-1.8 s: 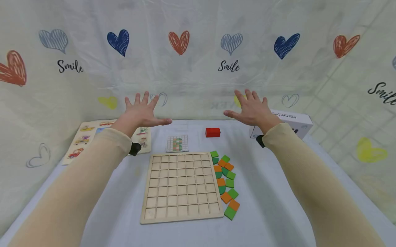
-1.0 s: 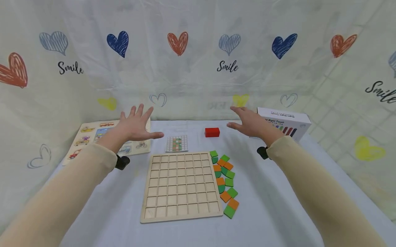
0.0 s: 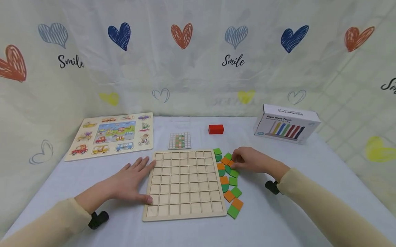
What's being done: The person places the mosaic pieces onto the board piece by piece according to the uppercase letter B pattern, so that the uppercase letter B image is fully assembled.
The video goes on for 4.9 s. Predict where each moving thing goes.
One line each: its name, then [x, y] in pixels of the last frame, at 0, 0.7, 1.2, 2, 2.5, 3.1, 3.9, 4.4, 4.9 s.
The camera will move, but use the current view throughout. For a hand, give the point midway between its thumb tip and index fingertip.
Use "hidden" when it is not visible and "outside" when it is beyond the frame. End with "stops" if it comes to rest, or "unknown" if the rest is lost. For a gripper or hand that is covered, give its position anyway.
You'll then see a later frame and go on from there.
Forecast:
orange square tile: [232, 164] [233, 163] [230, 158] [178, 160] [175, 161] stops
right hand: [237, 165] [239, 164] [236, 160] [184, 162] [180, 164] [180, 164] [208, 154] [234, 153] [235, 156]

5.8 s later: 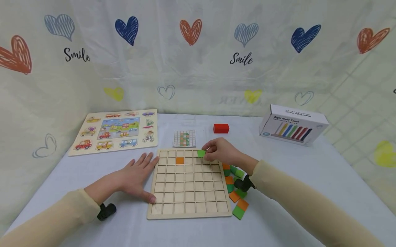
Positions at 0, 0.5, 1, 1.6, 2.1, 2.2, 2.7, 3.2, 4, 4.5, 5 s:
light green square tile: [201, 154] [189, 159] stops
dark green quarter-circle tile: [223, 157] [223, 157] [223, 157] [223, 157] [223, 157] [223, 157] [223, 157] [224, 155] [219, 153] [199, 158] [197, 161]
right hand: [208, 155] [196, 161] [194, 162] [199, 157] [227, 147] [229, 148] [227, 158] [227, 159] [221, 155] [204, 157] [199, 160]

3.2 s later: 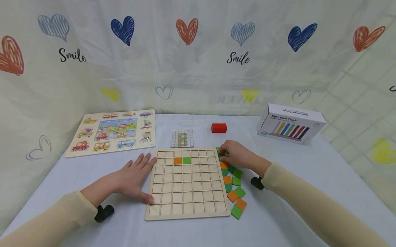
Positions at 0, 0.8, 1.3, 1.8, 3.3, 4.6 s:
dark green quarter-circle tile: [222, 155] [217, 153] [197, 158] [195, 161] stops
right hand: [225, 158] [219, 155] [202, 157] [197, 160] [234, 156] [228, 149]

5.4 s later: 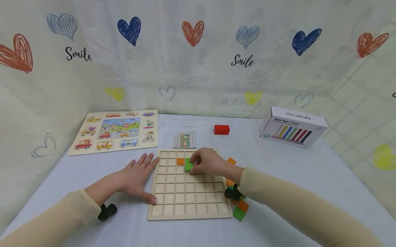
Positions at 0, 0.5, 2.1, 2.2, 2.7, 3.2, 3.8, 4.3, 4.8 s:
light green square tile: [189, 167] [181, 168] [179, 169] [180, 169] [180, 169] [179, 168] [219, 151] [236, 156] [235, 156]
right hand: [195, 169] [187, 172] [186, 171] [186, 171] [185, 172] [187, 168] [227, 151] [240, 155] [235, 161]

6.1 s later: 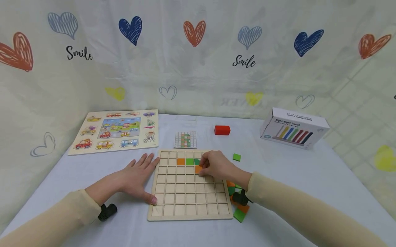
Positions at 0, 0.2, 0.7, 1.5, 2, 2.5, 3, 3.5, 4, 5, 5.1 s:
dark green quarter-circle tile: [234, 172] [234, 172] [234, 172] [234, 172] [234, 170] [232, 166] [213, 167] [209, 163] [207, 166] [203, 174] [201, 176]
right hand: [204, 172] [204, 171] [203, 171] [239, 166] [238, 173] [237, 168] [219, 167] [212, 165] [211, 165] [208, 171] [207, 174]

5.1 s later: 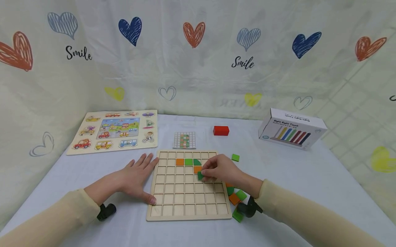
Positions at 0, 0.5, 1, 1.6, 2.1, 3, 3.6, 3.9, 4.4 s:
right hand: [206, 174] [203, 177] [203, 177] [202, 179] [203, 180] [217, 170] [234, 164] [233, 166] [238, 166]

